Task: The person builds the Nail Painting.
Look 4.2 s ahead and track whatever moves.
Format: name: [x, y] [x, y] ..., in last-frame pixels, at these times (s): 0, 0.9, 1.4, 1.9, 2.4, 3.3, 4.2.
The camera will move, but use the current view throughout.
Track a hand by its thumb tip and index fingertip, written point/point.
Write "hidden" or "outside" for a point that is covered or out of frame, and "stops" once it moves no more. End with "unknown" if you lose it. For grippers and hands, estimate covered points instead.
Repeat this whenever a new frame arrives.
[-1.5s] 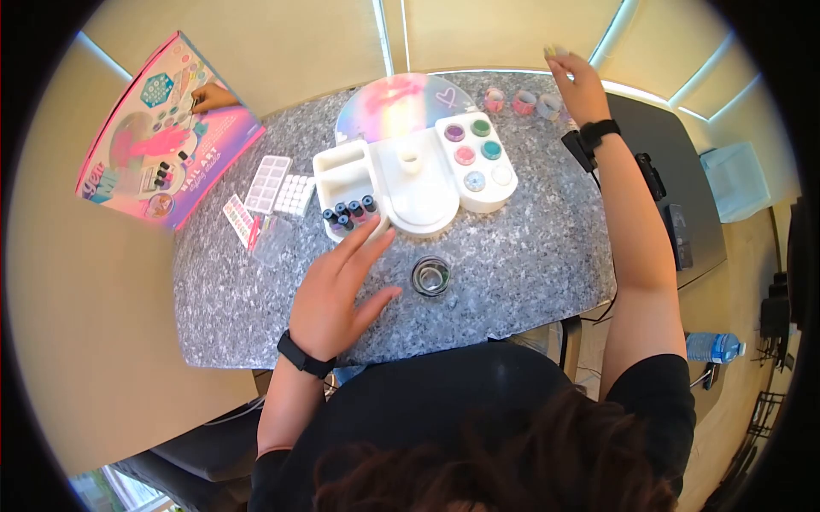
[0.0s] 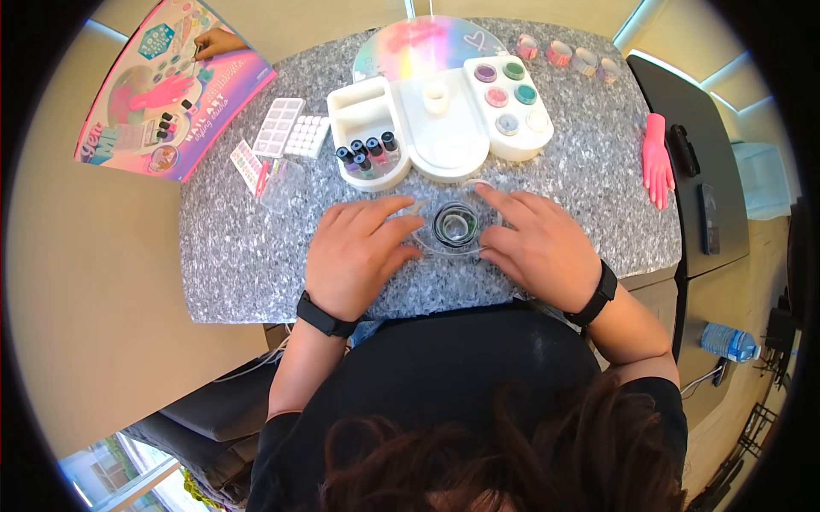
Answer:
dark coiled nail foil roll: [455, 227] [462, 225] [445, 221] [413, 213] [344, 127] [355, 124] [355, 124]
yellow patterned nail foil roll: [454, 230] [461, 221] [438, 222] [409, 214] [340, 127] [349, 126] [349, 126]
pink patterned nail foil roll: [527, 47] [527, 47] [527, 47] [527, 47] [527, 47] [529, 48] [471, 245]
coral pink nail foil roll: [559, 52] [559, 52] [559, 52] [559, 52] [559, 52] hidden [488, 213]
left hand: [409, 248]/[411, 222] [442, 245]/[437, 216] [450, 257]/[439, 200] [425, 229]/[413, 183] [346, 127]/[328, 94] [363, 181]/[373, 145] [442, 258]/[456, 221]
right hand: [489, 255]/[496, 240] [486, 248]/[475, 224] [469, 246]/[465, 226] [454, 237]/[445, 206] [501, 245]/[496, 210] [545, 49]/[532, 32] [496, 252]/[489, 243]

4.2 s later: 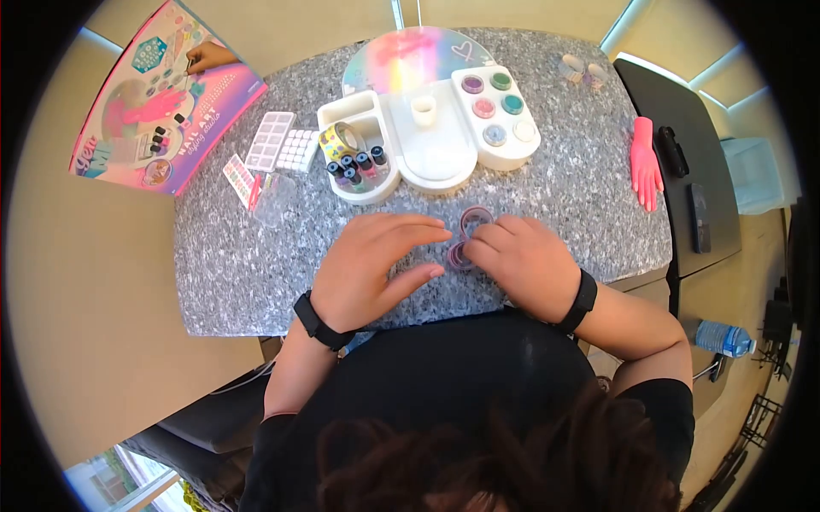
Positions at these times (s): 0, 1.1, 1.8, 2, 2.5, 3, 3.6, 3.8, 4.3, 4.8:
coral pink nail foil roll: [477, 223] [467, 258] [460, 244] stops
pale lilac nail foil roll: [594, 76] [594, 76] [594, 76] [597, 76] [580, 71] [586, 84] [544, 212] [519, 230] [465, 274] [452, 256]
white dotted nail foil roll: [571, 68] [571, 68] [571, 68] [571, 68] [567, 74] [573, 76] [544, 189] [539, 197] stops
left hand: [433, 269]/[445, 233] [447, 276]/[444, 260] [447, 272]/[463, 255] [445, 272]/[469, 266] [433, 272]/[450, 261] [432, 276]/[450, 262] [440, 276]/[460, 252] [451, 255]/[467, 212] [434, 265]/[445, 253] [398, 248]/[411, 247]
right hand: [486, 261]/[478, 252] [499, 275]/[490, 265] [539, 157]/[534, 139] [589, 68]/[593, 55] [572, 77]/[573, 68] [577, 84]/[584, 75] [553, 233]/[561, 216] [535, 254]/[540, 238] [488, 303]/[500, 282] [493, 263]/[499, 247]

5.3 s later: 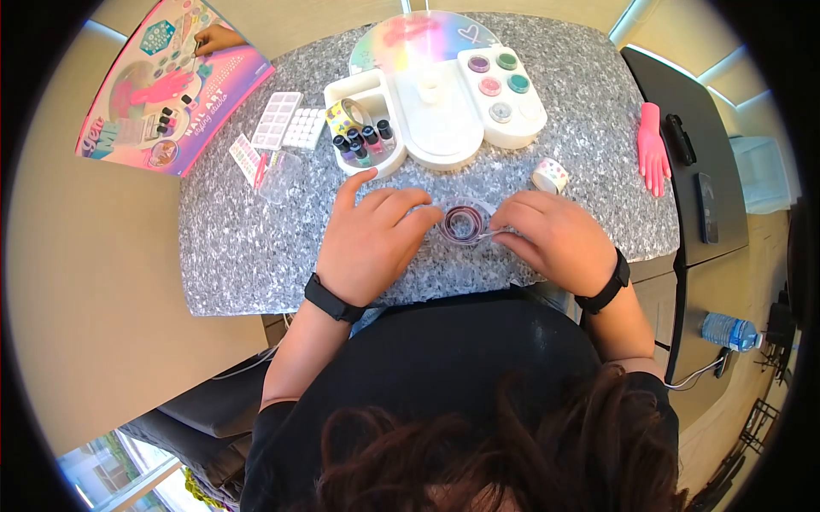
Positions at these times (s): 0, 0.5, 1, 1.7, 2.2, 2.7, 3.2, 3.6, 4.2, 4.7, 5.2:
pink patterned nail foil roll: [463, 224] [463, 220] [466, 226] [456, 215] [456, 215] [455, 214] [455, 214] [455, 214] [455, 214] [445, 228] [441, 221]
coral pink nail foil roll: [463, 224] [463, 220] [466, 226] [456, 215] [456, 215] [455, 214] [455, 214] [455, 214] [455, 214] [445, 227] [441, 220]
pale lilac nail foil roll: [464, 223] [466, 225] [471, 228] [457, 215] [457, 215] [456, 214] [456, 214] [456, 214] [456, 214] [445, 227] [441, 220]
white dotted nail foil roll: [551, 177] [551, 177] [541, 178] [540, 173] [462, 210] [462, 212] [453, 234] [450, 216] [435, 213] [444, 228] [441, 222]
left hand: [416, 222]/[435, 212] [431, 235]/[448, 220] [450, 245]/[464, 234] [440, 242]/[445, 227] [449, 224]/[449, 198] [442, 225]/[436, 192] [407, 240]/[407, 200] [411, 221]/[399, 202] [404, 188]/[395, 183] [435, 206]/[413, 190] [427, 213]/[421, 201]
right hand: [503, 236]/[501, 223] [502, 241]/[486, 216] [542, 195]/[533, 165] [550, 186]/[545, 153] [484, 222]/[471, 180] [487, 198]/[476, 182] [504, 197]/[517, 211] [483, 189]/[503, 205] [464, 201]/[475, 190] [457, 204]/[465, 192] [456, 227]/[452, 196]

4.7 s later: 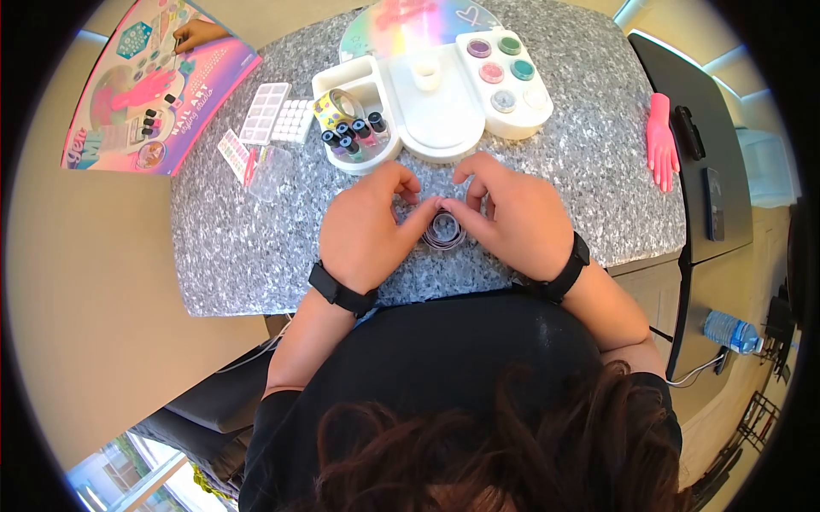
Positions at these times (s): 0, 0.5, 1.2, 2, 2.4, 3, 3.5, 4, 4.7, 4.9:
pink patterned nail foil roll: [443, 228] [439, 221] [360, 87] [369, 102] [417, 168] stops
coral pink nail foil roll: [443, 228] [439, 221] [358, 86] [366, 101] hidden hidden hidden hidden hidden hidden
pale lilac nail foil roll: [443, 228] [439, 221] [356, 86] [364, 101] hidden hidden hidden hidden hidden hidden
white dotted nail foil roll: [442, 228] [439, 221] [365, 86] [370, 102] [417, 168] stops
white nail studio organizer base: [433, 101] [433, 101] [433, 101] [431, 107] [461, 140] stops
white tray of pink false nails: [264, 113] [264, 113] [264, 113] [264, 113] [264, 113] [270, 108] [321, 100] [357, 129] stops
small tray of white false nails: [292, 120] [292, 120] [292, 120] [292, 120] [292, 120] [292, 120] [292, 120] [292, 120] [310, 125] [294, 136]
left hand: [433, 203]/[409, 185] [425, 210]/[418, 197] [313, 128]/[309, 120] [329, 142]/[337, 127] [223, 112]/[225, 124] [270, 105]/[255, 93] [306, 121]/[293, 106] [331, 148]/[323, 132] [309, 121]/[286, 100] [280, 120]/[259, 114]
right hand: [457, 202]/[465, 188] [455, 228]/[450, 195] [367, 95]/[346, 70] [387, 113]/[358, 83] [435, 170]/[390, 142] [509, 186]/[482, 129] [501, 198]/[484, 152] [497, 209]/[480, 166] [502, 212]/[487, 171] [495, 213]/[482, 167]

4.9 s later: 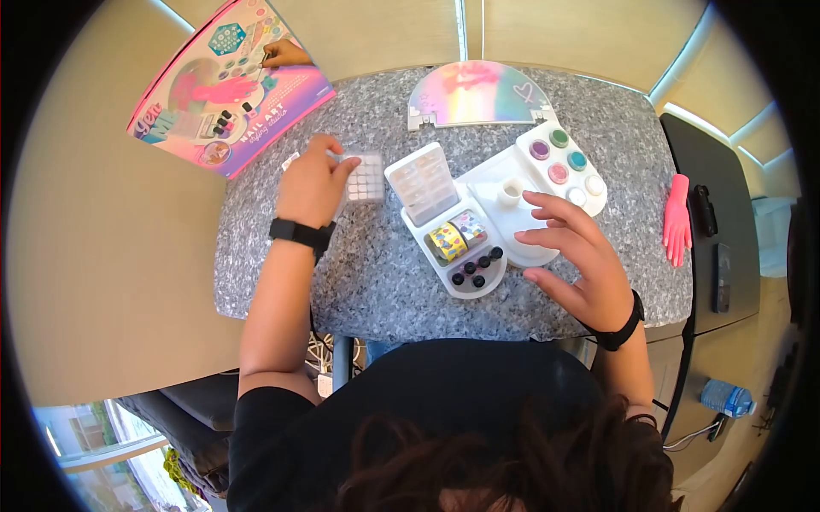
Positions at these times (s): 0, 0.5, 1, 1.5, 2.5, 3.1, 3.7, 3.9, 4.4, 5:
small tray of white false nails: [363, 177] [406, 188] [424, 185] [427, 194] [427, 194] hidden hidden hidden hidden hidden
clear plastic packet: [326, 202] [326, 202] [326, 202] [326, 202] [361, 220] [421, 196] [422, 191] stops
pink nail sticker sheet: [290, 163] [290, 163] [290, 163] [290, 163] [290, 163] [290, 163] [304, 191] [312, 190] [411, 209] [421, 208]
left hand: [352, 158]/[333, 148] [374, 198]/[353, 190] [415, 201]/[399, 199] [397, 211]/[385, 198] [351, 241]/[342, 218] [331, 188]/[296, 162] [303, 183]/[288, 153] [294, 184]/[286, 166] [372, 219]/[379, 201] [428, 208]/[436, 181]
right hand: [527, 274]/[524, 235] [520, 273]/[519, 231] [524, 278]/[523, 237] [526, 272]/[520, 239] [490, 253]/[482, 217] [454, 191]/[449, 182] [445, 195]/[440, 189] [453, 202]/[445, 196] [458, 197]/[443, 189] [455, 199]/[454, 190]

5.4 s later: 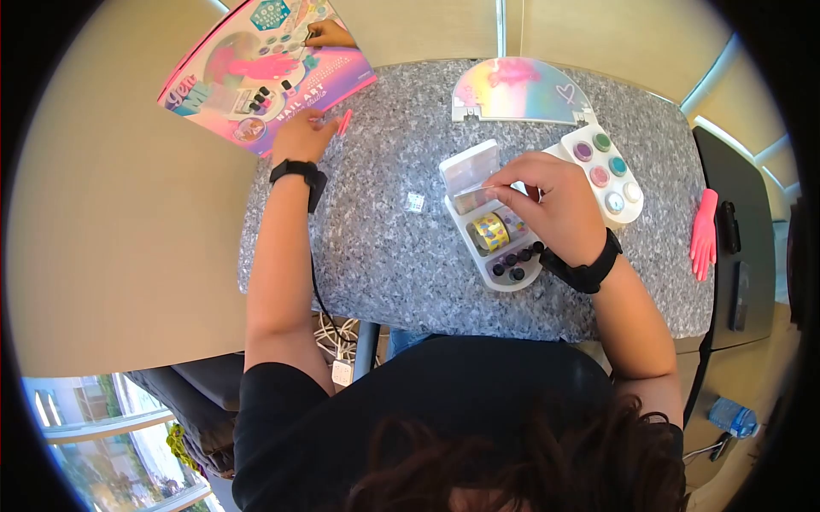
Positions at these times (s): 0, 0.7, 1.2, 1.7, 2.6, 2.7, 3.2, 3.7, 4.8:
pink tweezers: [343, 124] [472, 237] [508, 219] [501, 235] [502, 242] [502, 241] [513, 194] [504, 182] [506, 189]
small clear tweezer cap: [415, 202] [415, 202] [411, 202] [452, 232] [473, 243] [480, 244] hidden hidden hidden
pink practice hand: [705, 234] [705, 234] [705, 234] [705, 234] [705, 234] [705, 234] [705, 234] [705, 234] [699, 211]
left hand: [337, 118]/[316, 114] [455, 246]/[448, 236] [410, 209]/[400, 189] [437, 240]/[433, 226] [463, 249]/[464, 236] [465, 251]/[466, 238] [465, 235]/[462, 204] [467, 245]/[467, 215] [450, 235]/[448, 216]
right hand: [497, 191]/[495, 181] [487, 246]/[484, 202] [522, 230]/[526, 213] [511, 242]/[536, 216] [511, 249]/[551, 230] [510, 248]/[546, 230] [520, 195]/[547, 163] [509, 186]/[519, 166] [683, 221]/[704, 198]

